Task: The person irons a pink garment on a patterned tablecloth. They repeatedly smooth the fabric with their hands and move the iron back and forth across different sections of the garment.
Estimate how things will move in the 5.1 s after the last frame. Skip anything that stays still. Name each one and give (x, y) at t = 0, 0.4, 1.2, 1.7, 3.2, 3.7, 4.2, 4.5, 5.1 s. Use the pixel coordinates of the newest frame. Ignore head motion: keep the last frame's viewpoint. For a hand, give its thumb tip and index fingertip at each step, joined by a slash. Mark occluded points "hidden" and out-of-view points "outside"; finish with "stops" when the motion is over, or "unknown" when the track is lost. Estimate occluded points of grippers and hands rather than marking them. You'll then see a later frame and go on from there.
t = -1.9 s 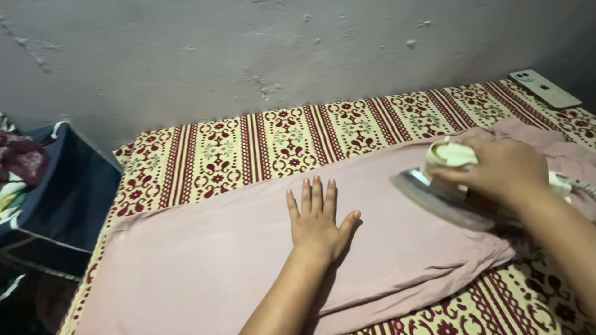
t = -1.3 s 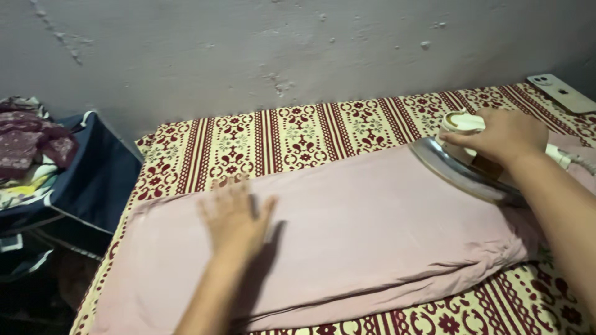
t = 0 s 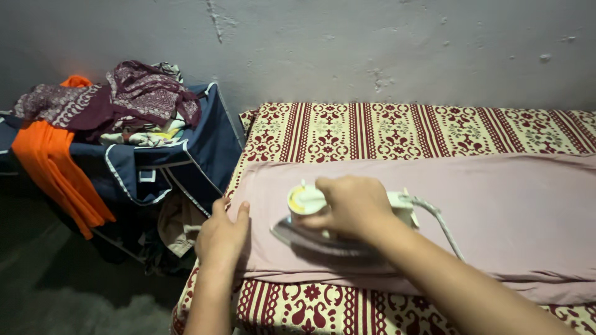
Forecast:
white clothes iron: (335, 228) (331, 192) (365, 197) (362, 208) (318, 183) (301, 244) (292, 170) (282, 211) (279, 180)
left hand: (245, 205)/(225, 202) (236, 201)/(221, 190) (328, 176)/(347, 169) (265, 176)/(257, 160) (201, 197)/(220, 184) (167, 213)/(195, 189) (169, 216)/(194, 188) (151, 222)/(179, 190) (163, 218)/(186, 189)
right hand: (300, 225)/(329, 201) (298, 184)/(326, 164) (332, 193)/(355, 173) (340, 199)/(354, 180) (284, 173)/(307, 154) (272, 247)/(292, 218) (258, 157)/(284, 143) (253, 212)/(270, 186) (246, 174)/(268, 153)

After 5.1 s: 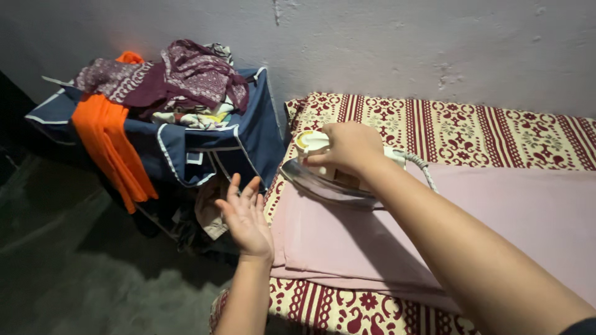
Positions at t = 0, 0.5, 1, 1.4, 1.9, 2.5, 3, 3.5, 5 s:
white clothes iron: (337, 177) (411, 257) (442, 188) (507, 251) (559, 216) outside (560, 240) (372, 176) (384, 248)
left hand: (216, 203)/(237, 175) (293, 197)/(292, 175) (324, 220)/(309, 188) (375, 201)/(350, 171) (403, 212)/(380, 177) (372, 213)/(350, 179) (305, 206)/(290, 177) (304, 202)/(290, 176) (273, 190)/(276, 167)
right hand: (303, 167)/(327, 147) (382, 257)/(402, 222) (410, 166)/(434, 149) (483, 236)/(502, 212) (538, 190)/(562, 160) outside (533, 214)/(542, 199) (342, 160)/(365, 146) (359, 245)/(377, 212)

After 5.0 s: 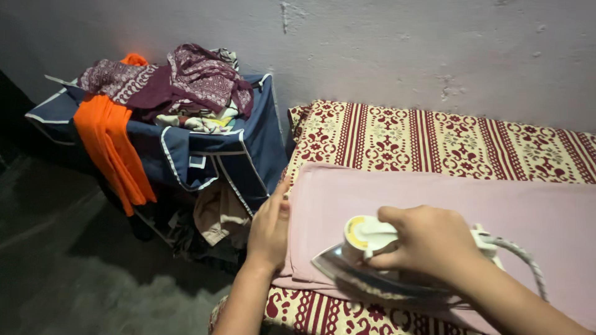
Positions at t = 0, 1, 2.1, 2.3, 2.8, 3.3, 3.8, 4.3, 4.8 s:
white clothes iron: (396, 265) (470, 250) (576, 221) (554, 221) (408, 188) (384, 213) (476, 228) (458, 244) (434, 194)
pink trousers: (517, 228) (517, 228) (517, 228) (543, 274) (496, 262) (562, 248) (530, 279) (516, 294) (514, 268)
left hand: (284, 203)/(285, 178) (316, 229)/(304, 197) (367, 212)/(346, 181) (330, 182)/(322, 165) (312, 164)/(307, 168) (294, 148)/(309, 157) (322, 177)/(317, 166) (314, 174)/(314, 169) (321, 170)/(326, 163)
right hand: (371, 262)/(388, 228) (449, 236)/(467, 208) (546, 189)/(576, 175) (524, 196)/(552, 178) (379, 177)/(402, 158) (362, 208)/(375, 186) (449, 211)/(465, 183) (428, 229)/(443, 203) (404, 171)/(428, 159)

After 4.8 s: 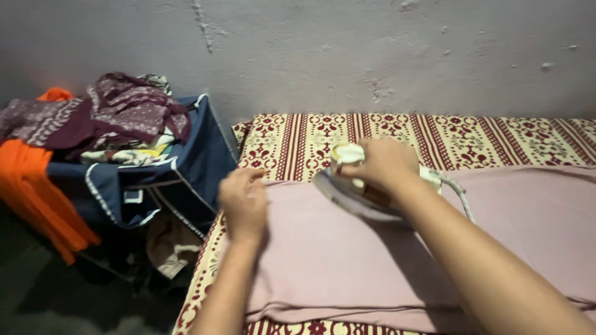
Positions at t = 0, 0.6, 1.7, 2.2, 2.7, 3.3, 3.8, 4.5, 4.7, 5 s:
white clothes iron: (368, 191) (467, 236) (372, 225) (311, 229) (299, 219) (339, 275) outside outside outside outside
pink trousers: (419, 256) (461, 234) stops
left hand: (257, 183)/(262, 176) (364, 202)/(347, 179) (283, 192)/(269, 177) (201, 217)/(213, 212) (193, 222)/(223, 215) (225, 212)/(244, 197) (445, 231)/(443, 233) outside outside outside/(590, 242)
right hand: (337, 173)/(359, 158) (445, 218)/(462, 188) (344, 209)/(363, 184) (280, 232)/(299, 207) (263, 217)/(285, 192) (312, 274)/(330, 240) outside outside outside outside

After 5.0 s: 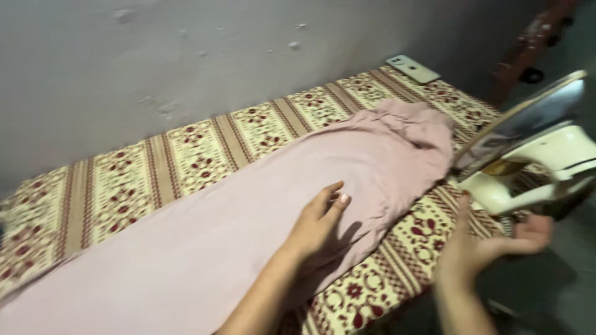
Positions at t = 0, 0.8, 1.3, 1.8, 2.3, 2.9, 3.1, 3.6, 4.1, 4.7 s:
pink trousers: (256, 223) (247, 239) (203, 254) (166, 295) (230, 260) (224, 262) (226, 259) (233, 251) (231, 247) (231, 247)
left hand: (343, 201)/(341, 185) (65, 291)/(1, 277) outside outside (141, 212)/(115, 204) (183, 233)/(164, 212) (185, 233)/(165, 211) (189, 231)/(167, 209) unknown
right hand: (453, 203)/(532, 214) outside outside outside (172, 324)/(165, 308) (319, 173)/(321, 150) (350, 164)/(356, 146) (363, 155)/(374, 145) (348, 158)/(368, 130) (378, 170)/(381, 149)

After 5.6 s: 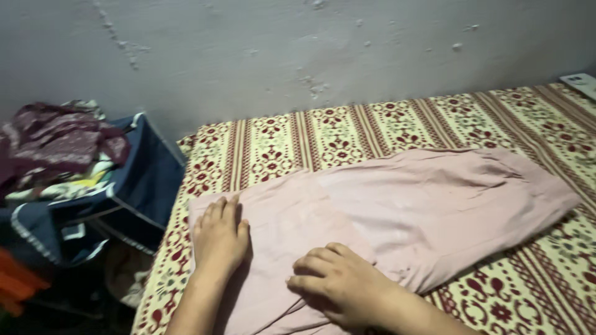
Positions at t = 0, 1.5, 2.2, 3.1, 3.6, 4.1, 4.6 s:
pink trousers: (368, 228) (345, 234) (351, 228) (338, 224) stops
left hand: (248, 219)/(238, 195) (194, 203)/(190, 202) (211, 199)/(202, 182) (369, 256)/(345, 213) (459, 267)/(432, 243) (494, 267)/(475, 224) (343, 197)/(336, 181)
right hand: (308, 303)/(289, 284) (187, 333)/(186, 322) (228, 291)/(226, 265) (497, 203)/(515, 170) outside outside outside

